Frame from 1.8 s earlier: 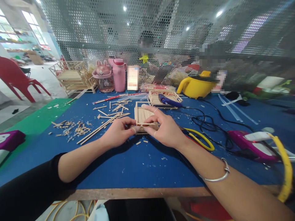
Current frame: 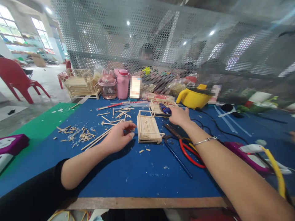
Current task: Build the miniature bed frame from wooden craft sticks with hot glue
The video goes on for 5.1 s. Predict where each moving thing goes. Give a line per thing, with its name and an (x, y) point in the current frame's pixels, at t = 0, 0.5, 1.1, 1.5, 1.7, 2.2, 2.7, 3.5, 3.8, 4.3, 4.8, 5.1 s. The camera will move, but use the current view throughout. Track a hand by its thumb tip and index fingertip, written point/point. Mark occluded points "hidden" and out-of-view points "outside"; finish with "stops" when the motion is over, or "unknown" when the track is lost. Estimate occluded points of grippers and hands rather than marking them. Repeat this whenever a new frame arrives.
blue hot glue gun: (165, 109) (189, 103) (179, 151) (174, 153) (172, 153) (170, 156) (170, 156) (176, 159) (169, 157) (171, 156) (210, 131) (193, 108)
left hand: (133, 134)/(137, 129) (136, 142)/(138, 135) (137, 143)/(140, 133) (137, 143)/(140, 134) (137, 143)/(140, 134) (137, 143)/(140, 134) (137, 143)/(140, 134) (137, 143)/(140, 134) (137, 143)/(140, 134) (137, 143)/(140, 134) (139, 142)/(141, 133) (137, 141)/(141, 137)
right hand: (171, 117)/(168, 109) (182, 109)/(180, 108) (175, 158)/(170, 144) (169, 159)/(166, 144) (168, 159)/(164, 144) (171, 161)/(163, 147) (173, 160)/(164, 147) (177, 163)/(169, 149) (172, 159)/(164, 148) (172, 161)/(165, 148) (196, 135)/(191, 135) (187, 112)/(183, 113)

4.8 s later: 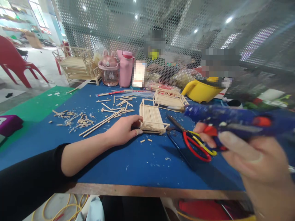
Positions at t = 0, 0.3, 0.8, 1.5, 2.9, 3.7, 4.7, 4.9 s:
slatted wooden miniature bed frame: (151, 118) (154, 116) (149, 112) (143, 115) (155, 114) (155, 116) (160, 116) (158, 116)
blue hot glue gun: (235, 122) (212, 95) (198, 105) (161, 115) (171, 99) (176, 101) stops
short wooden stick piece: (143, 141) (143, 141) (143, 141) (143, 141) (143, 141) (143, 142) (149, 128) (148, 128)
left hand: (141, 131)/(144, 123) (139, 130)/(144, 126) (132, 121)/(134, 106) (132, 123)/(136, 106) (140, 130)/(143, 116) (139, 130)/(143, 124) (142, 130)/(150, 106) (145, 128)/(148, 104)
right hand: (215, 126)/(207, 126) (203, 100)/(198, 101) (193, 108)/(188, 111) (162, 114)/(162, 119) (176, 102)/(171, 93) (153, 149)/(147, 147) (156, 127)/(153, 129) (154, 126)/(153, 130)

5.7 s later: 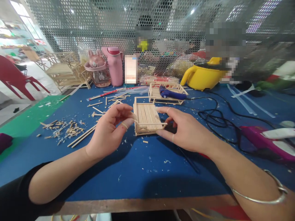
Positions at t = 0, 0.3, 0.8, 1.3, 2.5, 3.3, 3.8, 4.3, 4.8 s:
short wooden stick piece: (136, 120) (127, 115) (144, 124) (145, 128) (141, 126) hidden hidden hidden hidden
left hand: (131, 119)/(131, 110) (126, 113)/(123, 107) (138, 123)/(141, 119) (137, 130)/(137, 126) (136, 129)/(145, 102) (137, 129)/(146, 104) (136, 129)/(146, 104) (126, 123)/(131, 107) (134, 138)/(131, 130)
right hand: (160, 128)/(156, 109) (173, 146)/(175, 124) (161, 123)/(153, 110) (148, 128)/(152, 125) (145, 124)/(142, 121) (167, 121)/(159, 104) (153, 127)/(143, 107) (196, 91)/(196, 79) (169, 128)/(156, 119)

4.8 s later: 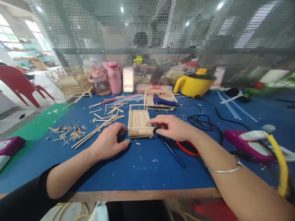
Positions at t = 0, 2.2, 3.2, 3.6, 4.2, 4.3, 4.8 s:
scissors with red and yellow handles: (184, 145) (207, 144) (161, 170) (163, 174) (164, 172) (164, 170) (157, 165)
small wooden stick piece: hidden (139, 133) (131, 138) (131, 141) (135, 140) (135, 139) (139, 139)
left hand: (127, 140)/(126, 133) (141, 135)/(143, 133) (140, 145)/(126, 136) (141, 156)/(127, 141) (144, 150)/(132, 137) (143, 146)/(135, 136) (140, 140)/(140, 151)
right hand: (157, 131)/(146, 124) (188, 142)/(190, 136) (150, 172)/(147, 148) (154, 177)/(150, 151) (156, 172)/(151, 152) (155, 169)/(152, 150) (149, 165)/(149, 146)

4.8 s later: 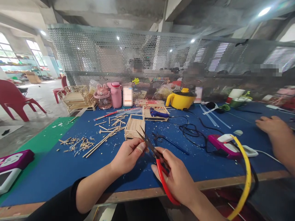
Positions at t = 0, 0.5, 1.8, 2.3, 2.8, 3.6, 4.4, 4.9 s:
scissors with red and yellow handles: (159, 163) (181, 150) (186, 144) stops
blue-handled cutting pliers: (164, 141) (164, 141) (190, 144) (158, 154) (152, 154) (152, 154) (153, 159) (162, 148)
small wooden stick piece: (145, 143) (141, 140) (174, 153) (142, 128) (146, 136) (148, 143) (147, 139) (142, 134)
left hand: (146, 143)/(146, 153) (142, 137)/(144, 148) (175, 152)/(164, 164) (142, 130)/(143, 137) (145, 139)/(147, 144) (146, 140)/(147, 147) (145, 137)/(146, 147) (140, 132)/(143, 144)
right hand: (154, 164)/(152, 149) (175, 148)/(177, 139) (180, 157)/(157, 134) (157, 158)/(151, 140) (151, 163)/(152, 161) (153, 161)/(143, 150) (150, 160)/(151, 143) (154, 149)/(156, 139)

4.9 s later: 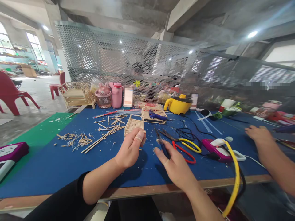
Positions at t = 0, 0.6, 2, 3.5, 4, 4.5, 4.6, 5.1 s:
scissors with red and yellow handles: (181, 145) (177, 144) (161, 160) (161, 163) (163, 164) (171, 153) (171, 151) (181, 143)
blue-handled cutting pliers: (163, 145) (173, 151) stops
small wooden stick piece: (144, 131) (143, 131) (149, 135) (153, 144) (154, 146) (151, 138) (150, 137) (144, 129)
left hand: (142, 129)/(144, 141) (142, 128)/(142, 142) (147, 134)/(146, 147) (154, 142)/(154, 152) (154, 144)/(151, 153) (150, 138)/(151, 144) (150, 138)/(152, 142) (142, 129)/(145, 131)
right hand: (154, 147)/(155, 139) (179, 146)/(176, 143) (159, 163)/(146, 145) (149, 164)/(155, 149) (151, 166)/(154, 152) (161, 149)/(160, 147) (162, 146)/(165, 143) (161, 152)/(157, 146)

